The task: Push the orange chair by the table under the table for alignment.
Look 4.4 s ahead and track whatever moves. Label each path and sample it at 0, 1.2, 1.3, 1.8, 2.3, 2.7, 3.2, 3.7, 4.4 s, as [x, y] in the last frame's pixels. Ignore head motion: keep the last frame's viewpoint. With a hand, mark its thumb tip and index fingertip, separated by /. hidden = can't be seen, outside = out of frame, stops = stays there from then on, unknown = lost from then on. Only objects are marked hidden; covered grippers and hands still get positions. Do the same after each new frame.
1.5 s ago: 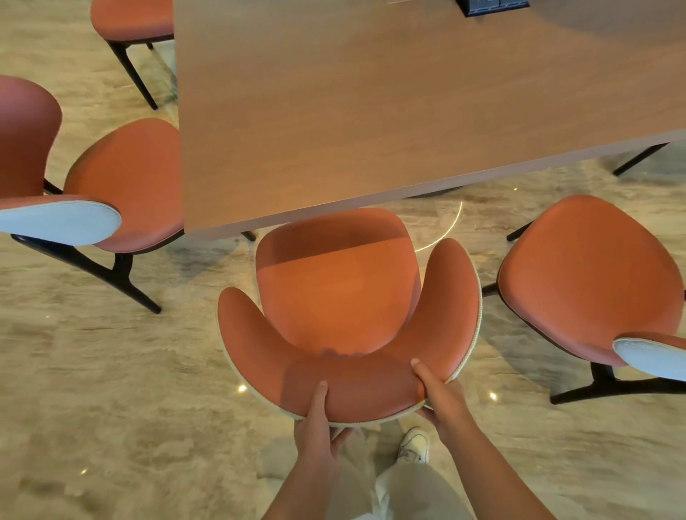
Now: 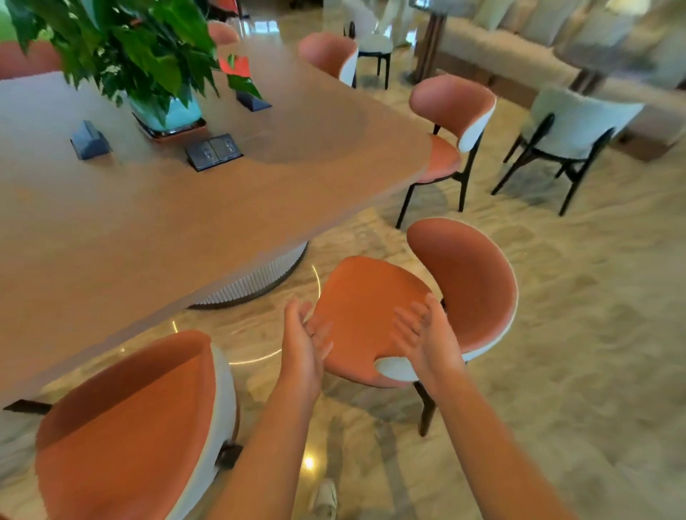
left hand: [298, 299]/[318, 300] [540, 245]/[540, 257] [530, 247]/[529, 261] [478, 242]/[478, 255] [504, 271]/[495, 279] [511, 305]/[513, 310] [494, 303]/[488, 322] [485, 304]/[483, 320] [481, 305]/[485, 319]
right hand: [424, 293]/[412, 299] [637, 239]/[607, 249] [618, 235]/[593, 244] [543, 209]/[529, 220] [516, 199]/[516, 203] [498, 225]/[493, 229] [492, 254]/[489, 257] [485, 262]/[488, 267] [483, 262]/[483, 266]

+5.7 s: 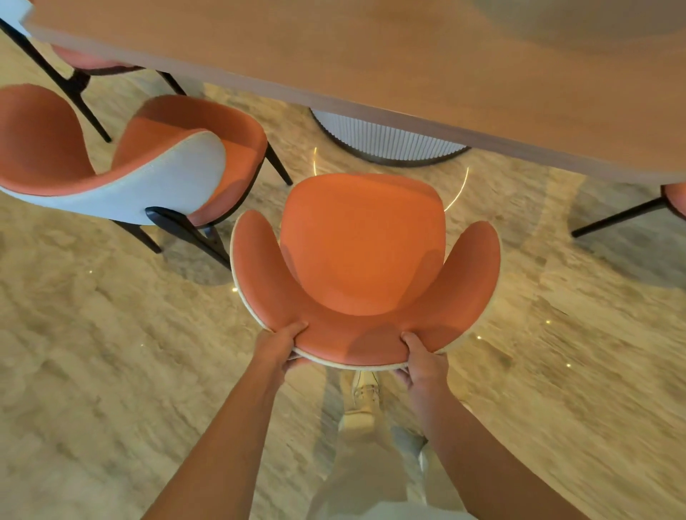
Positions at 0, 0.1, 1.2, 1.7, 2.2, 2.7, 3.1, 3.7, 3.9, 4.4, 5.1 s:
orange chair with white back: [362, 272] [357, 269] [353, 274] [339, 269] [336, 268] [339, 270] [334, 260] [313, 217] [312, 215] [318, 218] [315, 226]
left hand: [308, 325]/[300, 330] [299, 320]/[290, 324] [293, 316]/[284, 321] [295, 315]/[285, 317] [297, 314]/[285, 319] [295, 315]/[285, 317] [281, 308]/[274, 309] [257, 242]/[249, 243] [258, 239]/[248, 239] [267, 247]/[259, 251] [249, 255]/[253, 257]
right hand: [397, 336]/[412, 343] [386, 335]/[399, 341] [376, 332]/[395, 339] [380, 332]/[398, 346] [378, 327]/[387, 349] [361, 328]/[374, 343] [352, 327]/[366, 333] [318, 273]/[331, 286] [319, 272]/[332, 286] [327, 279]/[336, 291] [335, 284]/[345, 292]

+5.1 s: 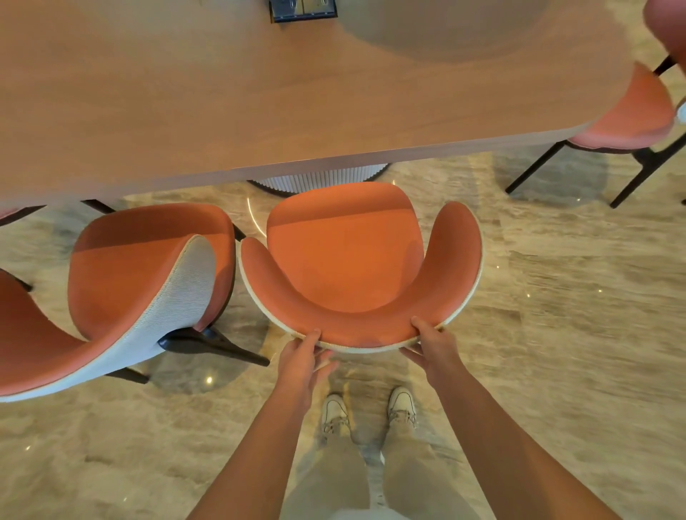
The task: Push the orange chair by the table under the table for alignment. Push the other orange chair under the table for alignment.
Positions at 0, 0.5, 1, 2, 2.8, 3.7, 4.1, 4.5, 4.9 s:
left hand: [319, 332]/[321, 332] [316, 328]/[320, 322] [628, 321]/[625, 308] outside outside outside outside outside outside
right hand: [409, 319]/[415, 322] [456, 315]/[448, 309] outside outside outside outside outside outside outside

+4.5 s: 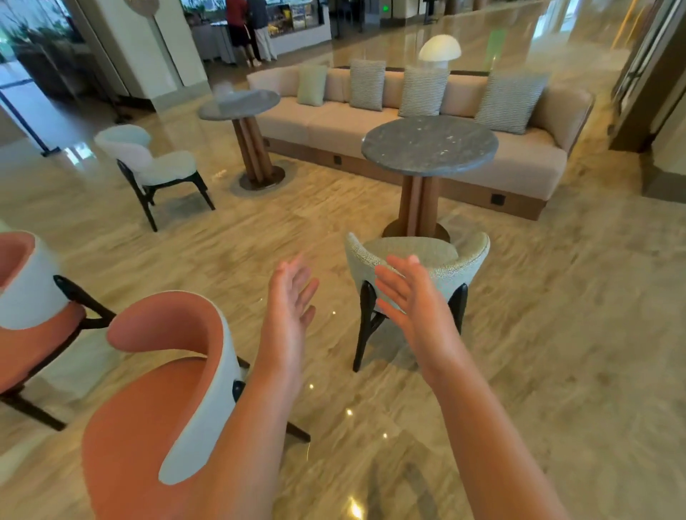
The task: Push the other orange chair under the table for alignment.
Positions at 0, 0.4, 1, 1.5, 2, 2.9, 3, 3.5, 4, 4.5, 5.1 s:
orange chair with white back: [166, 402] [166, 402] [166, 402] [166, 402] [166, 402] [166, 402] [166, 402] [166, 402] [166, 402] [166, 402] [179, 380]
left hand: [278, 259]/[307, 249] [266, 218]/[288, 215] [273, 158]/[285, 161] [206, 164]/[212, 168] [97, 200]/[105, 201] [3, 225]/outside [20, 233]/[16, 244] [132, 285]/[128, 293] [158, 313]/[157, 312] [202, 328]/[207, 325] [200, 334]/[215, 341]
right hand: [408, 255]/[388, 253] [371, 206]/[357, 211] [350, 152]/[341, 159] [285, 140]/[271, 151] [163, 157]/[155, 173] [48, 181]/[39, 203] [49, 188]/[40, 212] [101, 266]/[93, 278] [122, 282]/[120, 294] [160, 288]/[150, 289] [174, 303]/[182, 301]

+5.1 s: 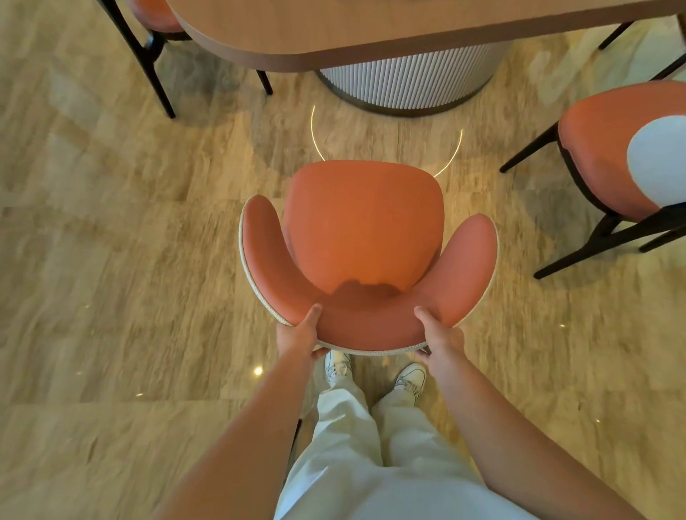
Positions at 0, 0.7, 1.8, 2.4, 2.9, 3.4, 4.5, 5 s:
orange chair with white back: [364, 259] [365, 255] [392, 219] [417, 216] [417, 218] [420, 217] [408, 200] [386, 157]
left hand: [322, 305]/[306, 314] [324, 298]/[316, 317] [372, 270]/[366, 282] [408, 273]/[401, 287] [406, 274]/[397, 289] [406, 271]/[396, 288] [396, 258]/[388, 264] [353, 204]/[348, 209]
right hand: [415, 308]/[432, 322] [413, 295]/[425, 316] [464, 252]/[474, 256] [489, 235]/[501, 245] [492, 240]/[506, 244] [492, 239]/[509, 242] [484, 226]/[497, 221] [446, 188]/[458, 185]

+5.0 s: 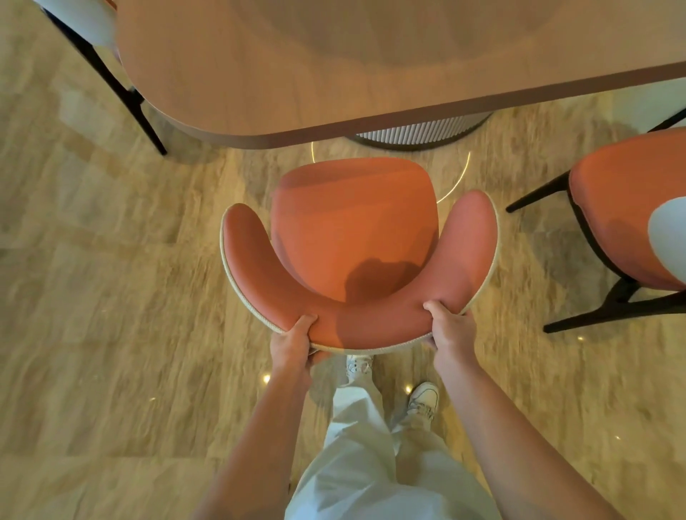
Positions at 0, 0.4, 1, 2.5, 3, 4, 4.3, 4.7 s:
orange chair with white back: [357, 257] [350, 219] [350, 220] [360, 216] [366, 234] [366, 234] [366, 234] hidden
left hand: [316, 318]/[312, 322] [316, 278]/[313, 281] [319, 273]/[316, 281] [341, 271]/[337, 282] [343, 279]/[345, 283] unknown
right hand: [424, 301]/[437, 299] [412, 262]/[426, 260] [412, 254]/[431, 261] [437, 245]/[449, 260] [472, 249]/[463, 255] unknown

